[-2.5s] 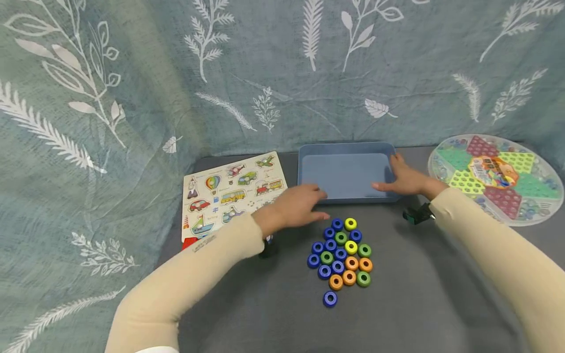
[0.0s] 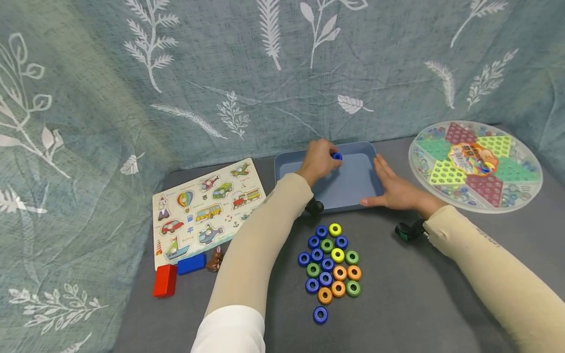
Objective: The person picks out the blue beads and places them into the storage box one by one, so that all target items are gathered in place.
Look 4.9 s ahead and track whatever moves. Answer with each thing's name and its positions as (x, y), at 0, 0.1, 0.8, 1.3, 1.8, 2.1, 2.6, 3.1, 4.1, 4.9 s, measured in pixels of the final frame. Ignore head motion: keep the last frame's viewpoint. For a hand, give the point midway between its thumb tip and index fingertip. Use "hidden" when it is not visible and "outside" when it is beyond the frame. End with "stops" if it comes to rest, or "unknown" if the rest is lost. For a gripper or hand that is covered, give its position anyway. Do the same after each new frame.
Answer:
blue ring bead: (336, 156) (337, 155) (346, 164) stops
blue ring bead: (321, 231) (321, 231) (322, 231) (323, 230) (319, 187) (322, 164) (322, 161) stops
blue ring bead: (313, 242) (313, 242) (313, 242) (313, 242) (313, 242) (313, 242) (313, 242) (313, 242) (311, 243) (306, 163)
left hand: (328, 158) (329, 156) (319, 218) (314, 231) (314, 187) (314, 165) (315, 161) (315, 160) (306, 244) (299, 164)

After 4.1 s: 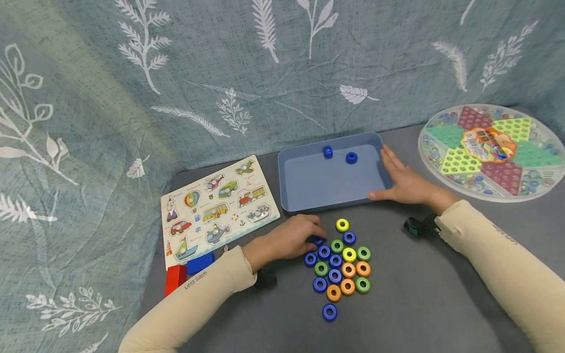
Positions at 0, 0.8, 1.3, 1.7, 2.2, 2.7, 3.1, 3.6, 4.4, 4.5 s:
blue ring bead: (317, 240) (309, 158) (306, 156) (318, 173) stops
blue ring bead: (311, 259) (311, 259) (311, 259) (311, 259) (311, 259) (305, 218) (305, 175) (300, 158) (289, 159) (289, 159)
left hand: (311, 241) (302, 159) (299, 157) (307, 169) (301, 259) (302, 220) (300, 176) (296, 158) (315, 247) (316, 250)

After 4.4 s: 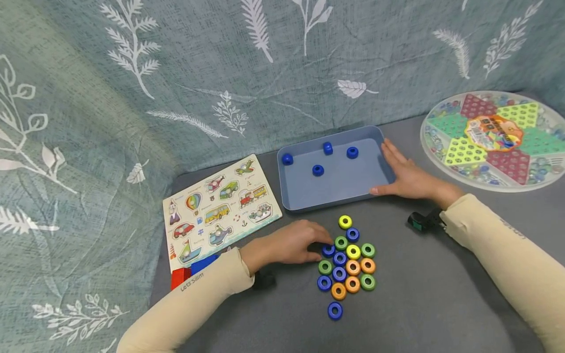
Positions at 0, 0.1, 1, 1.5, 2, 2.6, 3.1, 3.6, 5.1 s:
blue ring bead: (328, 250) (328, 250) (302, 177) (299, 178) stops
blue ring bead: (352, 234) (352, 234) (352, 234) (352, 234) (352, 234) (350, 224) (306, 177) (305, 172) (293, 187)
blue ring bead: (340, 258) (340, 258) (340, 258) (340, 258) (340, 258) (340, 258) (340, 258) (340, 258) (332, 225)
left hand: (317, 247) (319, 249) (296, 179) (296, 171) (342, 232) (344, 224) (302, 177) (298, 171) (326, 224)

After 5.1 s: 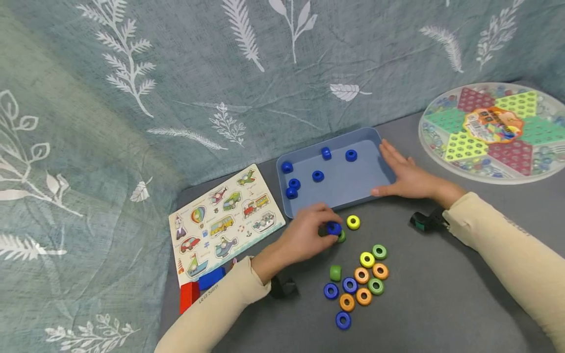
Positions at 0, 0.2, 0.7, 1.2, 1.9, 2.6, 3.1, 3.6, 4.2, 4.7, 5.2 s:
blue ring bead: (334, 228) (313, 197) (304, 191) (309, 195) stops
blue ring bead: (331, 290) (331, 290) (331, 290) (331, 290) (333, 291) (316, 192) (334, 202) stops
blue ring bead: (350, 285) (350, 285) (350, 285) (350, 285) (350, 285) (350, 285) (350, 285) (350, 285) (352, 284) (333, 187) (327, 174)
left hand: (327, 228) (308, 199) (292, 180) (320, 236) (326, 290) (310, 193) (309, 185) (342, 269) (346, 282) (327, 189) (322, 172)

